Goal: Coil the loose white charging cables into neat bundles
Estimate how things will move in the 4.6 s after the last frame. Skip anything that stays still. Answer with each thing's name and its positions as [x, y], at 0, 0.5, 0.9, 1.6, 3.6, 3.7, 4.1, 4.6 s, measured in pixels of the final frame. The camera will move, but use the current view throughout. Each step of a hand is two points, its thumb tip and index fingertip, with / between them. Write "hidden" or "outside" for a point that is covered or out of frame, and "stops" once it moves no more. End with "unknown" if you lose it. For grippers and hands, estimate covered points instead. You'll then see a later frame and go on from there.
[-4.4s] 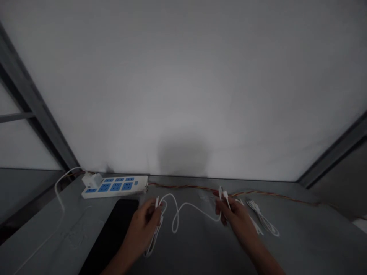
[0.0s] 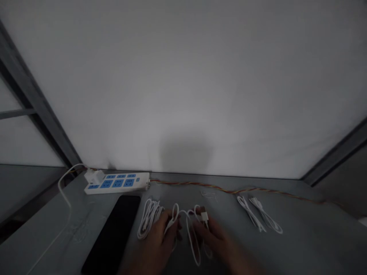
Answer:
white charging cable: [189, 228] [186, 225] [185, 233] [181, 228] [182, 230] [182, 229] [181, 230] [182, 236]
left hand: [178, 216]/[182, 223] [182, 227]/[186, 220] [176, 220]/[183, 216] unknown
right hand: [193, 219]/[188, 221] [192, 217]/[189, 229] [188, 225]/[182, 234] [184, 232]/[188, 251] [192, 225]/[190, 222] [190, 231]/[189, 221] [193, 230]/[193, 224] [190, 241]/[184, 222]

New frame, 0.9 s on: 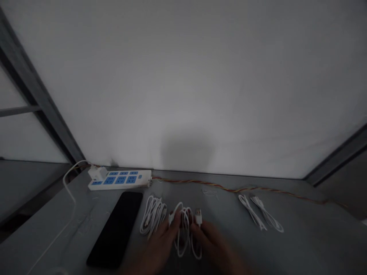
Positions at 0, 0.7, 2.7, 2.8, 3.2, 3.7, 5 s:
white charging cable: [186, 229] [182, 224] [183, 226] [183, 225] [183, 226] [183, 232] [182, 246]
right hand: [190, 221]/[183, 230] [186, 228]/[189, 247] [193, 221]/[191, 219] [191, 228]/[190, 217] [194, 226]/[194, 220] [191, 237]/[186, 219] [184, 257]/[175, 231]

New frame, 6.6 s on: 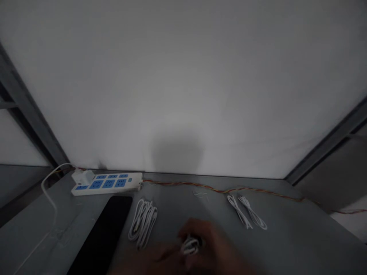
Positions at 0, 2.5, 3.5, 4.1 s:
white charging cable: [190, 246] [174, 221] [181, 239] [186, 244]
left hand: [183, 248]/[184, 269] [172, 221]/[177, 232] [178, 240]/[177, 255] [181, 252]/[183, 262]
right hand: [182, 251]/[180, 238] [179, 235]/[174, 234] [184, 249]/[177, 225] [175, 252]/[179, 248]

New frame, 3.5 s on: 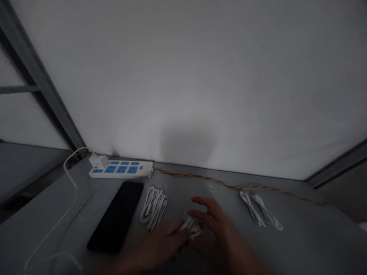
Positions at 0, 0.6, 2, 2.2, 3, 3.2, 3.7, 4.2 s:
white charging cable: [192, 228] [196, 233] [193, 229] [191, 230] [186, 225] [185, 224] [188, 220] [191, 229]
left hand: [188, 229]/[187, 242] [192, 240]/[192, 249] [194, 226]/[196, 232] [192, 221]/[198, 238] [191, 220]/[197, 226] [188, 219]/[192, 222] [190, 226]/[193, 220] [188, 224]/[193, 219]
right hand: [193, 237]/[188, 214] [186, 239]/[189, 236] [199, 221]/[193, 220] [194, 227]/[186, 222] [194, 225]/[190, 224] [192, 223]/[189, 224] [194, 219]/[198, 231] [195, 218]/[197, 225]

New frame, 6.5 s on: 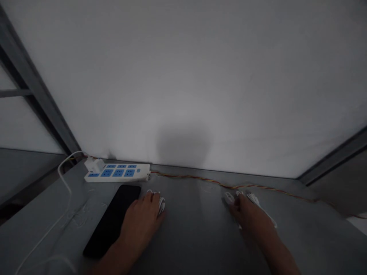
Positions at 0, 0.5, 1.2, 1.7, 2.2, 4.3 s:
white charging cable: [234, 205] [241, 209] stops
white charging cable: [160, 207] [178, 224] [197, 229] [199, 229] [189, 228] [194, 223]
white charging cable: [150, 199] [170, 211] [158, 204] [154, 198] stops
left hand: [158, 205]/[160, 200] [177, 217]/[179, 204] [153, 205]/[161, 196] [184, 236]/[193, 216] [184, 220]/[189, 215] [187, 221]/[190, 214]
right hand: [231, 200]/[233, 206] [198, 209]/[199, 215] [193, 218]/[198, 226] [200, 213]/[198, 214] [188, 214]/[187, 211] [193, 207]/[185, 207]

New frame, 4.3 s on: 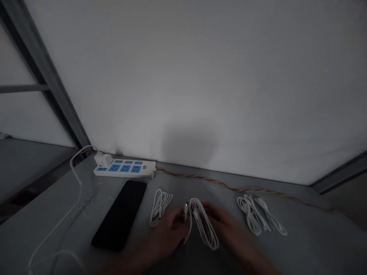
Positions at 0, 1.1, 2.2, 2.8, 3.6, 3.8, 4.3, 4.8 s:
white charging cable: [202, 223] [193, 216] [194, 216] [195, 199] stops
left hand: [193, 220]/[195, 214] [177, 196]/[178, 194] [180, 201]/[182, 200] [177, 203]/[182, 203] [176, 206]/[180, 204] stops
right hand: [200, 206]/[191, 206] [207, 204]/[208, 208] [210, 205]/[204, 209] [213, 212]/[207, 211] stops

